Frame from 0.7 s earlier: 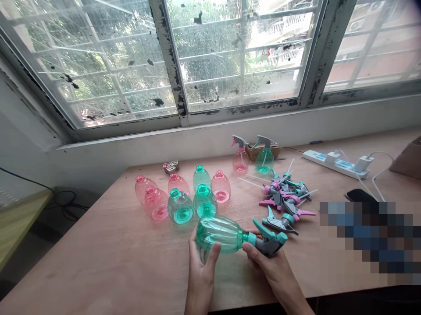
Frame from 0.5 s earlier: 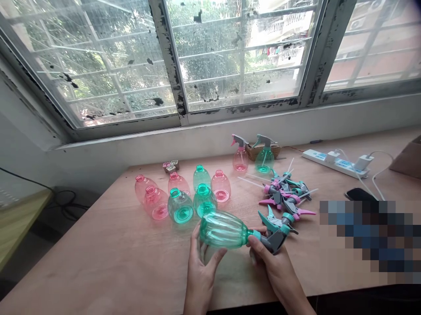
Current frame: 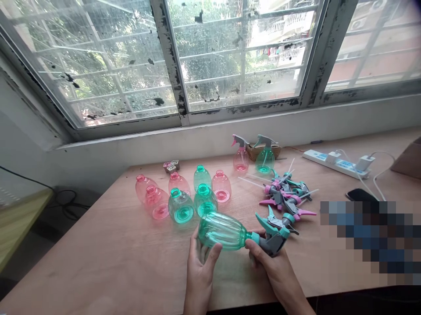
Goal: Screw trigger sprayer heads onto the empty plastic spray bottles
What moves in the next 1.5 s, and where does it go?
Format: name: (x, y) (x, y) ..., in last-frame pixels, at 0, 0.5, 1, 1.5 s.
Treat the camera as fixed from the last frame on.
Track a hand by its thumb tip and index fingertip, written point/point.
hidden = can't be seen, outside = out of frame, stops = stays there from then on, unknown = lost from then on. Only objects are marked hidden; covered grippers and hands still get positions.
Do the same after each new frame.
left hand: (218, 238)/(206, 221) (219, 239)/(207, 221) (217, 239)/(206, 222) (225, 244)/(207, 221)

